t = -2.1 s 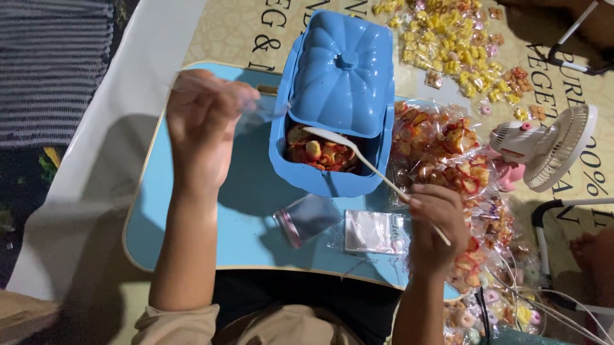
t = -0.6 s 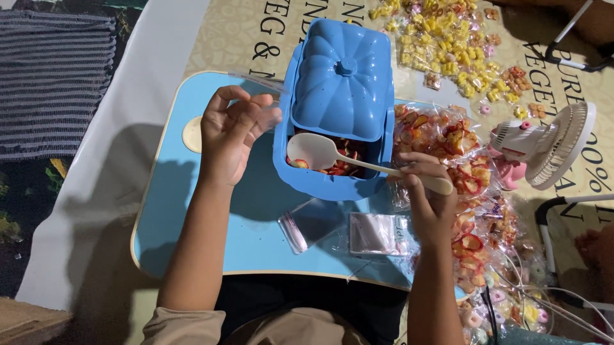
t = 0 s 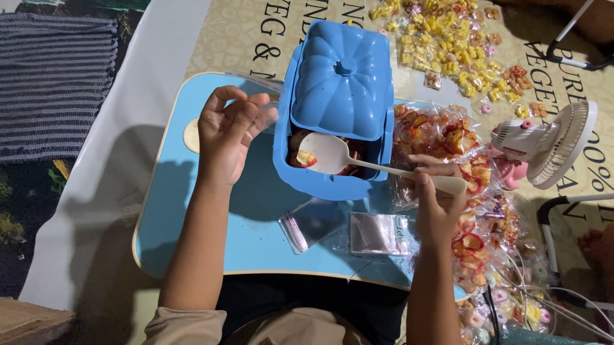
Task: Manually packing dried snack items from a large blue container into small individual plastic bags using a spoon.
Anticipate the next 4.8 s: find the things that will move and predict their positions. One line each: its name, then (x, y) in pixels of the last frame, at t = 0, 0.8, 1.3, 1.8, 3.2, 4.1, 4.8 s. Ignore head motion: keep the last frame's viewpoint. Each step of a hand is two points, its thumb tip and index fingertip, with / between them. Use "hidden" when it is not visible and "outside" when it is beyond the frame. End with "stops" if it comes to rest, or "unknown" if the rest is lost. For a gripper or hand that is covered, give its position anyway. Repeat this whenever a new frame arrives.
white long-handled spoon: (374, 167) (412, 167) (402, 124) (392, 125) (422, 109) (394, 179) (356, 186)
small clear plastic bag: (261, 101) (272, 104) (305, 131) (307, 131) (294, 106) (290, 103) (286, 103)
pale dried snack piece with red tip: (306, 158) (338, 155) (327, 103) (311, 112) (295, 108) (290, 106) (285, 107)
left hand: (249, 105)/(241, 97) (259, 113)/(254, 104) (296, 141)/(285, 124) (296, 134)/(290, 117) (273, 121)/(284, 110) (268, 119)/(280, 106) (266, 116)/(277, 106)
right hand: (422, 171)/(422, 171) (477, 171)/(471, 170) (463, 134)/(462, 134) (457, 131)/(450, 130) (492, 153)/(486, 144) (455, 218)/(436, 195) (378, 222)/(372, 206)

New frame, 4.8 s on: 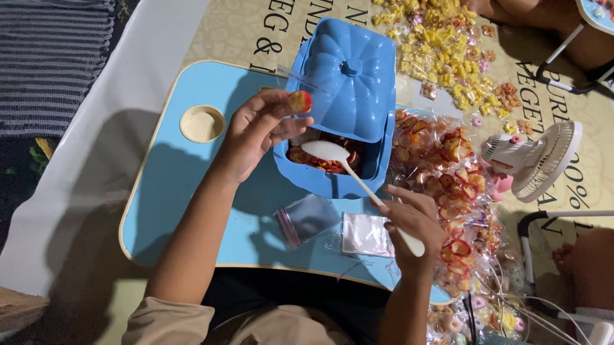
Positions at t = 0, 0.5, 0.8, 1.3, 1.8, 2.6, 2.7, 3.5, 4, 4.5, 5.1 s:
white long-handled spoon: (363, 186) (375, 178) (376, 180) (386, 181) (392, 177) (404, 172) (401, 173) (397, 171) (405, 178) (444, 135) (407, 115)
small clear plastic bag: (300, 98) (304, 99) (305, 100) (306, 98) (305, 98) (306, 98) (306, 98) (306, 99) (305, 96) (315, 113) (324, 120)
pale dried snack piece with red tip: (299, 102) (302, 103) (303, 104) (303, 102) (302, 103) (304, 102) (305, 102) (304, 103) (304, 100) (314, 116) (323, 124)
red-edged dried snack piece: hidden hidden hidden hidden hidden (340, 154) (337, 154) (334, 149) (337, 154) (375, 86) (330, 79)
left hand: (279, 108)/(291, 99) (279, 111)/(292, 100) (279, 113)/(292, 101) (281, 114)/(292, 100) (279, 112)/(292, 100) (280, 112)/(294, 99) (280, 112)/(294, 99) (280, 112)/(293, 100) (281, 112)/(293, 99) (295, 131)/(306, 108) (301, 133)/(311, 103)
right hand: (382, 222)/(377, 207) (409, 211)/(397, 196) (418, 218)/(400, 201) (402, 214)/(401, 204) (426, 193)/(414, 189) (453, 173)/(435, 172) (459, 174)/(439, 175) (454, 175)/(437, 175) (471, 183)/(452, 181) (509, 157)/(494, 153) (478, 128)/(464, 123)

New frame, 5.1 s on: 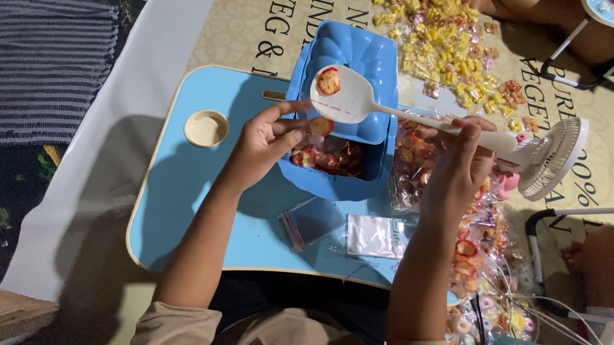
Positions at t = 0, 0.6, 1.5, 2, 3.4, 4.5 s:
white long-handled spoon: (405, 116) (408, 118) (438, 139) (381, 181) (385, 174) (389, 173)
small clear plastic bag: (322, 123) (325, 125) (293, 125) (273, 97) (278, 95) (279, 95)
red-edged dried snack piece: (328, 81) (328, 112) hidden hidden hidden hidden
left hand: (300, 136)/(309, 106) (299, 133)/(305, 100) (282, 117)/(274, 113) (257, 99)/(256, 100) (272, 104)/(277, 91) (269, 104)/(276, 89)
right hand: (476, 128)/(462, 122) (480, 134)/(468, 128) (510, 175)/(502, 169) (416, 219)/(404, 203) (436, 193)/(412, 184) (442, 193)/(417, 185)

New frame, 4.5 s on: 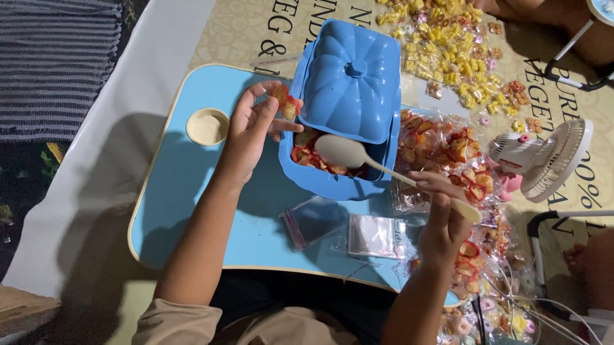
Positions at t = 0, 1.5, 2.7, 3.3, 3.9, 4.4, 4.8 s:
white long-handled spoon: (391, 172) (366, 167) (370, 168) (370, 168) (426, 141) (414, 128) (406, 130)
small clear plastic bag: (282, 93) (276, 88) (267, 87) (268, 87) (305, 114) (313, 123) (313, 123)
red-edged dried snack piece: hidden (301, 154) (297, 151) (301, 145) (360, 98) (343, 89) (325, 114)
left hand: (271, 102)/(278, 87) (288, 112)/(282, 89) (279, 106)/(269, 81) (281, 106)/(273, 80) (306, 139)/(293, 88) (313, 150)/(308, 99) (313, 150)/(308, 101)
right hand: (445, 193)/(420, 185) (411, 187)/(388, 175) (419, 182)/(401, 173) (420, 183)/(402, 176) (480, 168)/(465, 157) (472, 155)/(458, 144) (464, 165)/(456, 153)

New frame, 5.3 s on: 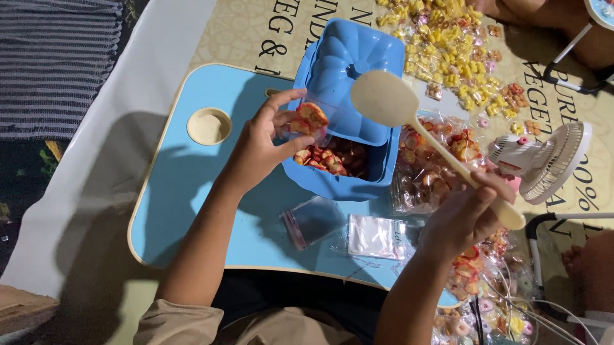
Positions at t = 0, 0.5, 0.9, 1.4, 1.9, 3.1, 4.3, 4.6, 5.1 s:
white long-handled spoon: (436, 145) (399, 181) (396, 180) (389, 174) (372, 165) (369, 165) (381, 162) (385, 154) (394, 153)
small clear plastic bag: (312, 117) (309, 113) (310, 113) (310, 112) (310, 111) (304, 106) (297, 100) stops
red-edged dried snack piece: (313, 115) (307, 110) (308, 110) (308, 110) (308, 109) (302, 104) (296, 97) stops
red-edged dried snack piece: hidden hidden hidden hidden hidden hidden (317, 167) (317, 164) (327, 154)
left hand: (310, 145)/(304, 95) (311, 138)/(300, 88) (311, 140)/(302, 90) (312, 139)/(302, 88) (312, 137)/(302, 89) (309, 135)/(299, 89) (303, 127)/(291, 85) stops
right hand: (491, 192)/(480, 180) (444, 211)/(425, 197) (440, 206)/(421, 196) (442, 186)/(423, 180) (421, 175)/(403, 171) (415, 168)/(397, 170) (438, 159)/(415, 164) (442, 145)/(420, 153) (453, 147)/(436, 156)

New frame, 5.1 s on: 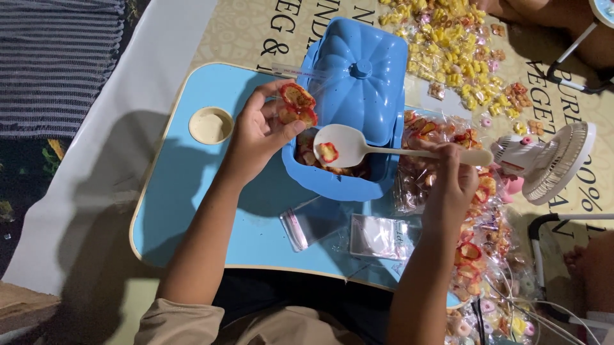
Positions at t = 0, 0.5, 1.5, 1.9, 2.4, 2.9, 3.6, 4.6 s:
white long-handled spoon: (395, 151) (439, 113) (433, 99) (422, 127) (414, 133) stops
small clear plastic bag: (298, 99) (309, 111) (305, 113) (294, 99) (290, 98) (287, 103) (245, 84) (226, 96)
red-edged dried snack piece: (297, 97) (307, 110) hidden hidden hidden hidden hidden hidden
red-edged dried snack piece: (328, 152) (367, 77) (303, 111) (291, 97) (286, 94) hidden hidden hidden
left hand: (304, 125)/(292, 82) (309, 139)/(303, 94) (308, 139)/(303, 93) (303, 124)/(294, 88) (285, 107)/(289, 87) (284, 104)/(291, 92) (251, 80)/(245, 74) (223, 94)/(220, 90)
right hand: (455, 145)/(437, 154) (499, 132)/(483, 131) (501, 134)/(485, 127) (476, 162)/(459, 150) (464, 161)/(449, 152) (464, 163)/(449, 154) (465, 163)/(450, 153) (460, 160)/(443, 150)

